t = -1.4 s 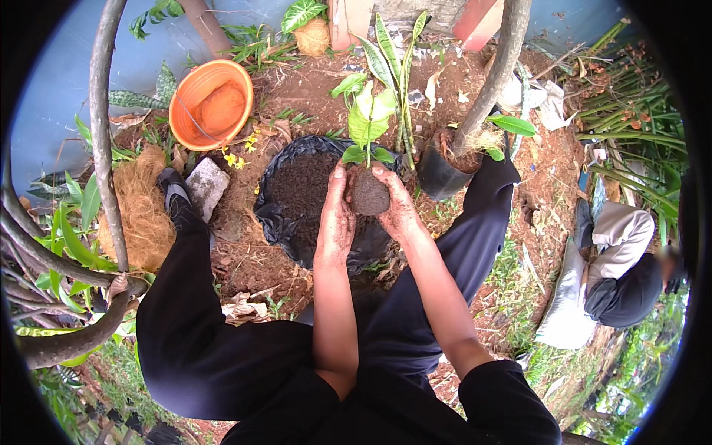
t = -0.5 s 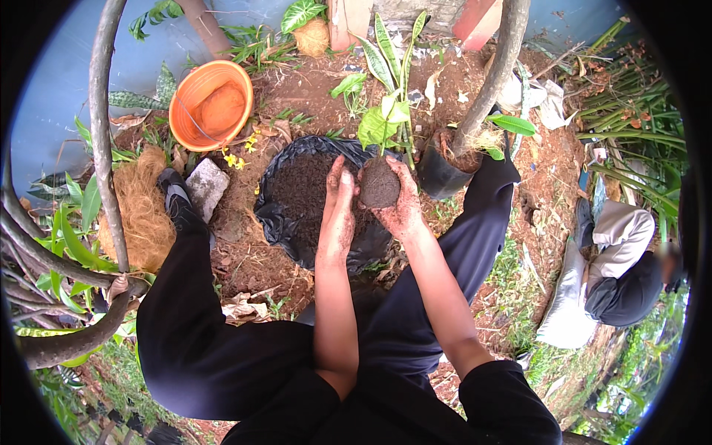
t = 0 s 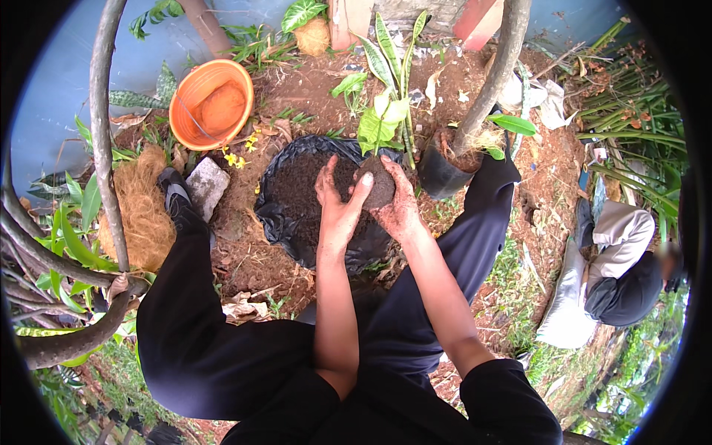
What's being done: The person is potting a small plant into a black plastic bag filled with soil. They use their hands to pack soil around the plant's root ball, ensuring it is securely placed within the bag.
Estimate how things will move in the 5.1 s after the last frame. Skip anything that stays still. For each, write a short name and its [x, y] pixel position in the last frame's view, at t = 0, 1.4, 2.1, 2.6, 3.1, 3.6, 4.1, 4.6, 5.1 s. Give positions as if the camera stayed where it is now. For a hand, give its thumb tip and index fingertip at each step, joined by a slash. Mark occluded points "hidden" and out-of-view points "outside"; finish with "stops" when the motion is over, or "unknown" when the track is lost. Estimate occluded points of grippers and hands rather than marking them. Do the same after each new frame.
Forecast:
left hand: [361, 175]/[336, 160] [376, 184]/[337, 161] [367, 179]/[332, 161] [345, 171]/[338, 160] [343, 172]/[343, 160] [341, 171]/[346, 160] [337, 173]/[340, 158] [361, 176]/[342, 159] [344, 175]/[335, 160]
right hand: [390, 161]/[374, 162] [387, 161]/[373, 161] [386, 161]/[371, 161] [380, 163]/[366, 162] [372, 169]/[358, 164] [372, 168]/[356, 164] [361, 179]/[355, 165] [383, 161]/[363, 165] [366, 169]/[363, 163]

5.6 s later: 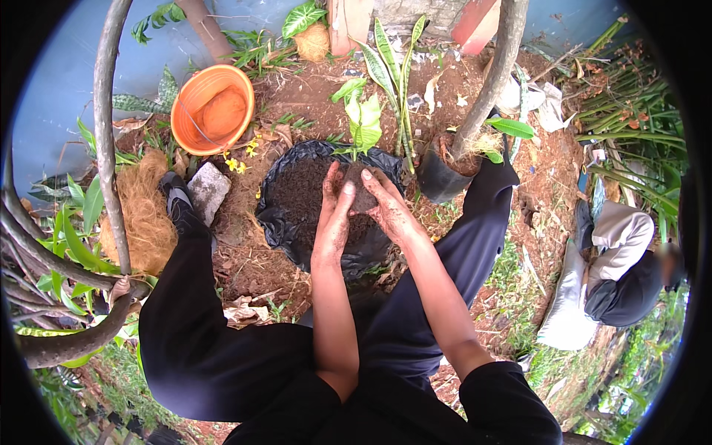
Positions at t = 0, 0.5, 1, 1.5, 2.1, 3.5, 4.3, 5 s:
small leafy plant with soil ball: [360, 187] [366, 181] [364, 180] [368, 181] [364, 182] [375, 182] [381, 192] [385, 201]
right hand: [374, 171]/[362, 167] [389, 167]/[373, 162] [387, 165]/[370, 161] [387, 166]/[376, 163] [386, 168]/[368, 164] [391, 164]/[370, 161] [399, 164]/[377, 164] [410, 172]/[379, 170]

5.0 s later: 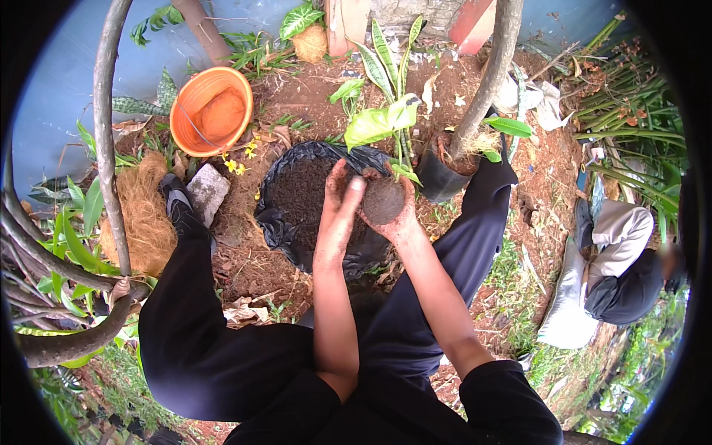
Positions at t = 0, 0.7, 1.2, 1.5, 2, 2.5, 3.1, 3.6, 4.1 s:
small leafy plant with soil ball: [382, 198] [382, 195] [385, 194] [386, 194] [383, 188] [361, 178] [372, 177] [366, 177] [366, 177]
left hand: [361, 183]/[341, 165] [363, 177]/[344, 162] [355, 174]/[345, 163] [350, 174]/[340, 161] [359, 177]/[341, 162] [380, 193]/[352, 162] [343, 184]/[328, 175] [362, 227]/[345, 210] [357, 233]/[349, 221]
right hand: [406, 169]/[375, 167] [402, 165]/[373, 164] [404, 167]/[373, 167] [415, 168]/[376, 167] [400, 164]/[374, 161] [385, 162]/[364, 160] [395, 161]/[376, 159] [395, 158]/[370, 157] [387, 165]/[373, 160]

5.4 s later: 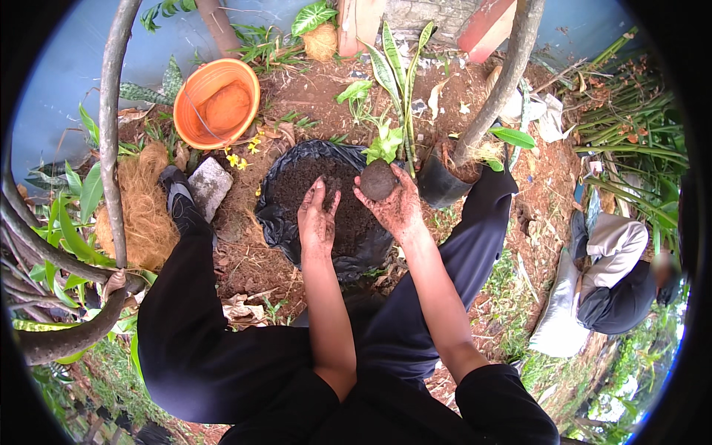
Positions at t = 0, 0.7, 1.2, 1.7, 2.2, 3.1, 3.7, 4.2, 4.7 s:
small leafy plant with soil ball: [377, 180] [374, 178] [368, 178] [372, 177] [364, 188] [366, 196] [356, 205] stops
left hand: [314, 182]/[321, 177] [326, 182]/[344, 171] [343, 180]/[349, 170] [329, 174]/[333, 169] [326, 175]/[326, 164] [298, 177]/[312, 161] [313, 180]/[313, 170] [293, 182]/[313, 168] [300, 186]/[310, 174]
right hand: [395, 166]/[379, 165] [375, 169]/[379, 162] [357, 181]/[375, 164] [388, 164]/[375, 160] [381, 169]/[364, 169] [383, 173]/[360, 178] [368, 185]/[350, 186] [377, 181]/[357, 184] [373, 185]/[352, 184]

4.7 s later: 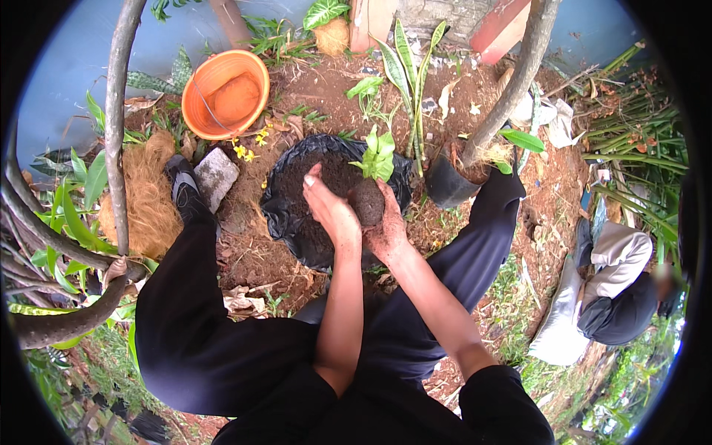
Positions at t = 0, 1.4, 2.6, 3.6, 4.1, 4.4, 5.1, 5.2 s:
small leafy plant with soil ball: [367, 200] [368, 193] [379, 199] [378, 205] [375, 207] [377, 206] [375, 210] [381, 204]
left hand: [308, 179]/[318, 168] [344, 168]/[338, 159] [347, 170]/[348, 160] [318, 171]/[353, 159] [308, 175]/[331, 163] [314, 177]/[323, 166] stops
right hand: [381, 182]/[361, 180] [382, 185]/[357, 185] [391, 183]/[370, 175] [394, 181]/[374, 177] [389, 185]/[370, 185] [390, 184]/[372, 185] [391, 185]/[371, 186] [396, 182]/[376, 182]

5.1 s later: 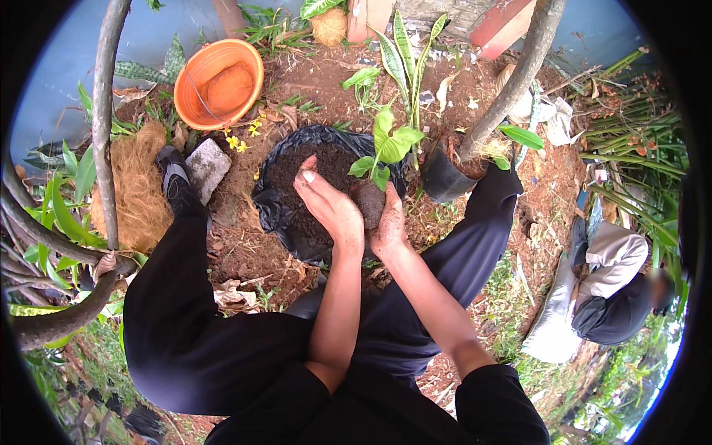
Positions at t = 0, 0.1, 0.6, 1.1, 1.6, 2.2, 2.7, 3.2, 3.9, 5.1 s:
small leafy plant with soil ball: [369, 202] [376, 196] [374, 197] [369, 197] [369, 180] [375, 177] [377, 178] [374, 178] [368, 180] [376, 175]
left hand: [307, 173]/[313, 161] [306, 171]/[314, 160] [304, 172]/[318, 160] [302, 170]/[315, 161] [369, 184]/[342, 150] [366, 178]/[342, 150] [374, 182]/[352, 152] [366, 177]/[351, 149] [345, 192]/[357, 160] [328, 166]/[330, 156]
right hand: [386, 177]/[366, 178] [391, 174]/[370, 174] [389, 175]/[369, 175] [382, 172]/[365, 175] [387, 164]/[368, 159] [391, 163]/[378, 157] [388, 167]/[380, 160] [385, 167]/[374, 162] [379, 168]/[367, 158] [391, 164]/[378, 159]

